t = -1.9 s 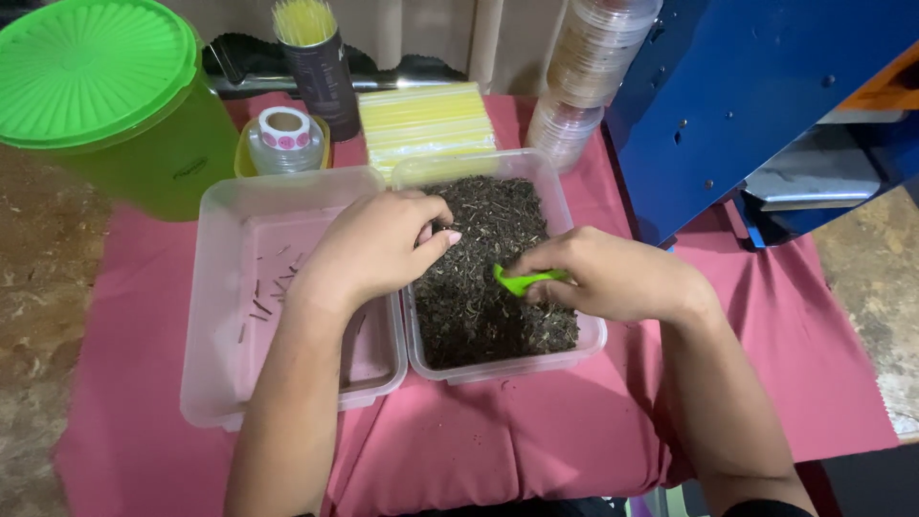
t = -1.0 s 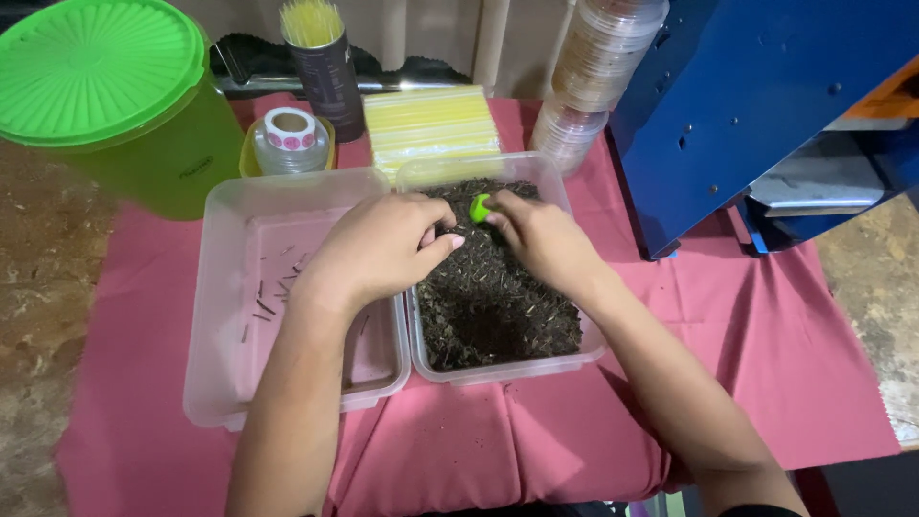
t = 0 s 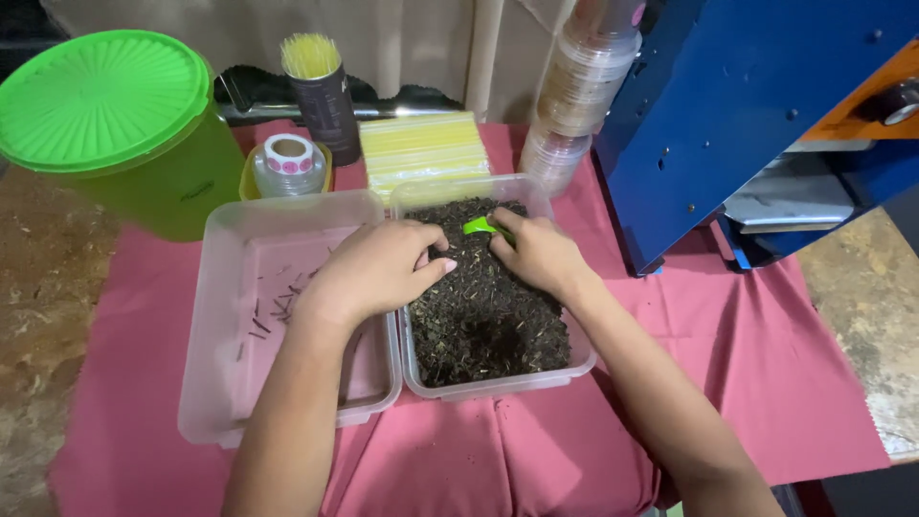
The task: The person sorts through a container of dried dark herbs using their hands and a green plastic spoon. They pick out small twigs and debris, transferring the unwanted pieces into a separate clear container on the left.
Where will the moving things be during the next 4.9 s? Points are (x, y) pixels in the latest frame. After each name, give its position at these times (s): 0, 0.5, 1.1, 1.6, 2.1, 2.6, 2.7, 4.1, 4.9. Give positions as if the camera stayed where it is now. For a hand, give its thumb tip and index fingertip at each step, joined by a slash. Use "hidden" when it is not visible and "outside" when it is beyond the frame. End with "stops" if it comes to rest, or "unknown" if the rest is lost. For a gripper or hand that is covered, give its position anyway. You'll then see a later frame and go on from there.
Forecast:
green plastic spoon: (484, 225) (484, 228) (479, 229) (482, 230) (483, 228) (486, 231) (486, 233) (493, 276) (499, 200)
right hand: (494, 239)/(492, 227) (493, 245)/(492, 228) (493, 240)/(493, 234) (472, 268)/(491, 235) (484, 254)/(496, 229) (499, 249)/(499, 235) (499, 250)/(499, 237) (509, 274)/(509, 271) (520, 215)/(512, 203)

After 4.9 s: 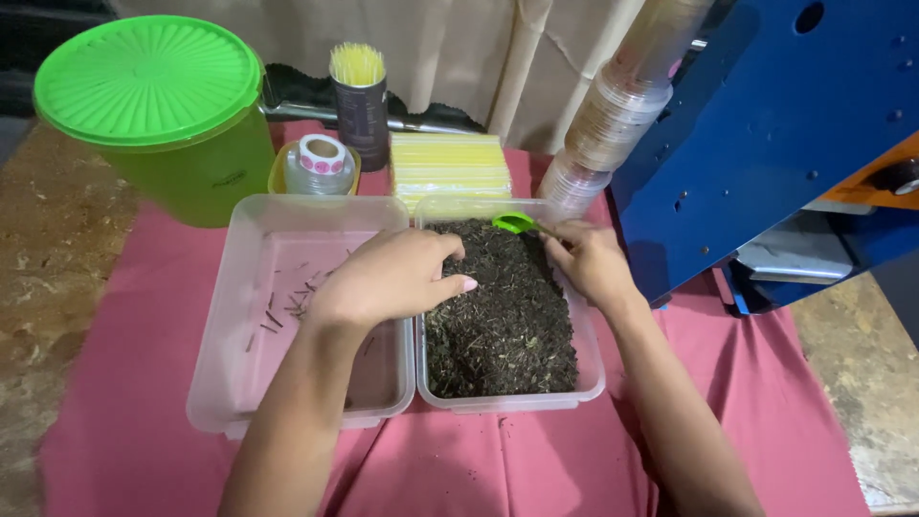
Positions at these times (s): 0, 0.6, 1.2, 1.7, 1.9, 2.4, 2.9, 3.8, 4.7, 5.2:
green plastic spoon: (523, 223) (511, 269) (495, 306) (486, 347) (498, 308) (540, 215) (503, 235) (492, 251) (478, 295) (501, 264)
left hand: (463, 276)/(460, 259) (465, 276)/(462, 259) (460, 274)/(461, 258) (461, 276)/(460, 260) (459, 272)/(462, 258) (460, 279)/(459, 261) (445, 262)/(464, 252) (460, 262)/(469, 254) (459, 226)/(451, 236) (452, 222)/(445, 236)
right hand: (542, 239)/(534, 227) (531, 265)/(513, 260) (524, 301)/(502, 303) (507, 338)/(504, 340) (517, 298)/(518, 293) (560, 220)/(555, 207) (518, 246)/(505, 235) (511, 251)/(499, 248) (507, 290)/(503, 295) (529, 261)/(522, 252)

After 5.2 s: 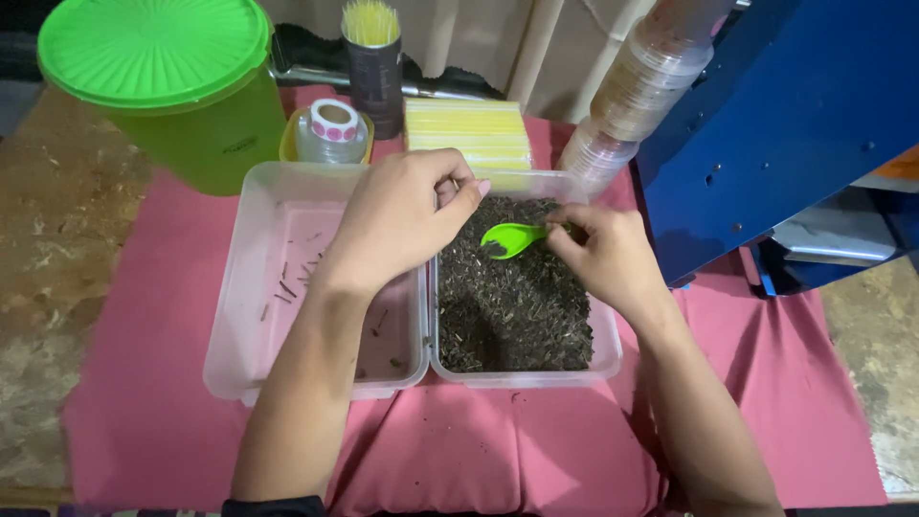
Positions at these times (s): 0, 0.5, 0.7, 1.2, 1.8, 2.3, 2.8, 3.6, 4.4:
green plastic spoon: (521, 236) (517, 240) (525, 203) (514, 231) (495, 343) (504, 311) (495, 307) (521, 251) (567, 228)
left hand: (474, 189)/(466, 204) (476, 193)/(470, 205) (478, 194)/(470, 204) (475, 195)/(470, 203) (483, 200)/(478, 209) (484, 202)/(476, 211) (487, 207)/(479, 212) (485, 212)/(479, 215) (486, 203)/(469, 217)
right hand: (551, 233)/(544, 224) (545, 231)/(535, 225) (552, 210)/(538, 199) (551, 249)/(527, 238) (487, 346)/(487, 350) (503, 319)/(504, 330) (494, 310)/(499, 315) (539, 260)/(527, 250) (581, 222)/(577, 224)

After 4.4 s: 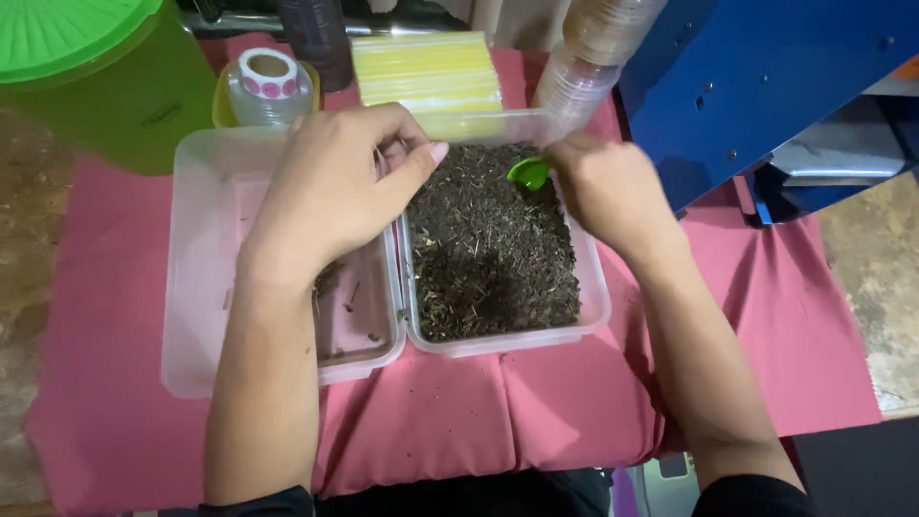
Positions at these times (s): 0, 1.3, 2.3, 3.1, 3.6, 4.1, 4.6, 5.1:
thin brown twig: hidden hidden hidden (496, 248) (483, 226) (476, 237) (416, 224) (283, 195)
left hand: (439, 151)/(422, 169) (435, 151)/(419, 169) (473, 210)/(482, 165) (483, 289)/(488, 253) (431, 243)/(454, 234) (434, 244)/(446, 222) (401, 245)/(387, 222) (268, 211)/(274, 218)
right hand: (557, 162)/(553, 164) (475, 293)/(490, 281) (580, 215)/(601, 211) (536, 282)/(526, 249) (508, 216)/(527, 212) (510, 246)/(508, 236) (444, 218)/(440, 226) (307, 192)/(305, 201)

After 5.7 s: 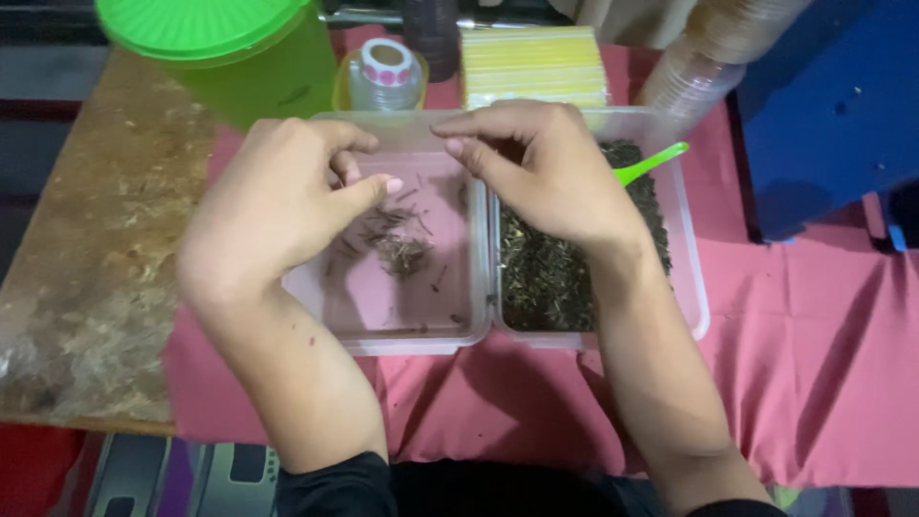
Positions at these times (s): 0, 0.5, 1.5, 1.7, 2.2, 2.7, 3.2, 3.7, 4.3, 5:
small brown twig: hidden hidden hidden hidden (597, 184) (629, 173) (522, 182) hidden hidden hidden
left hand: (389, 185)/(382, 144) (578, 197)/(577, 162) (571, 199)/(568, 171) (572, 200)/(566, 170) (575, 198)/(575, 158) (610, 188)/(596, 188) (508, 189)/(485, 205) (386, 181)/(401, 132) (465, 190)/(469, 157) (599, 247)/(597, 216)
right hand: (451, 145)/(435, 130) (640, 123)/(627, 108) (564, 235)/(569, 228) (567, 220)/(561, 226) (610, 181)/(597, 174) (651, 179)/(655, 166) (540, 184)/(542, 178) (424, 201)/(433, 189) (511, 158)/(518, 162) (638, 166)/(652, 171)

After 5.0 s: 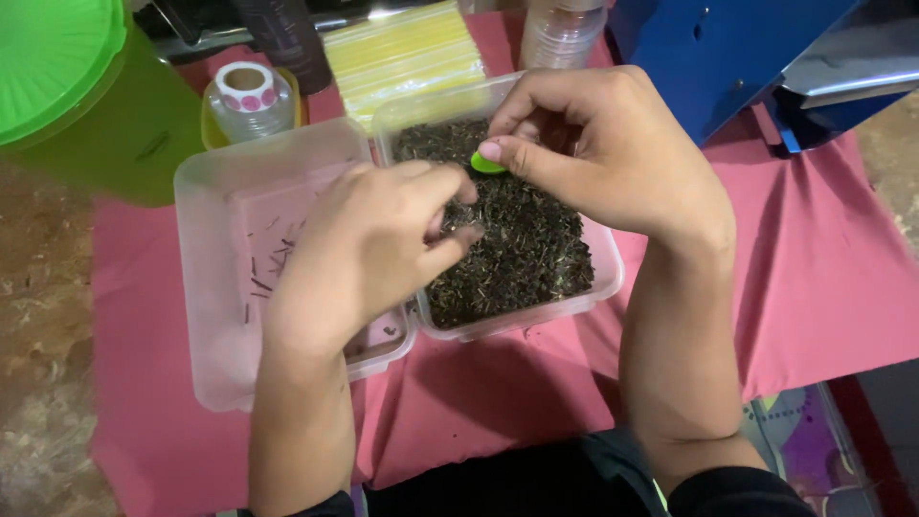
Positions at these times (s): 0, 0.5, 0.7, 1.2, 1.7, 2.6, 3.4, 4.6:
left hand: (479, 235)/(471, 204) (473, 224)/(464, 205) (467, 223)/(458, 201) (462, 217)/(451, 208) (468, 231)/(465, 227) (442, 239)/(437, 247) (437, 218)/(432, 228) (447, 227)/(447, 226)
right hand: (480, 150)/(496, 151) (508, 175)/(501, 176) (494, 208)/(494, 212) (486, 219)/(485, 221) (507, 250)/(502, 238) (496, 225)/(510, 229) (476, 215)/(480, 215) (476, 259)/(493, 257)

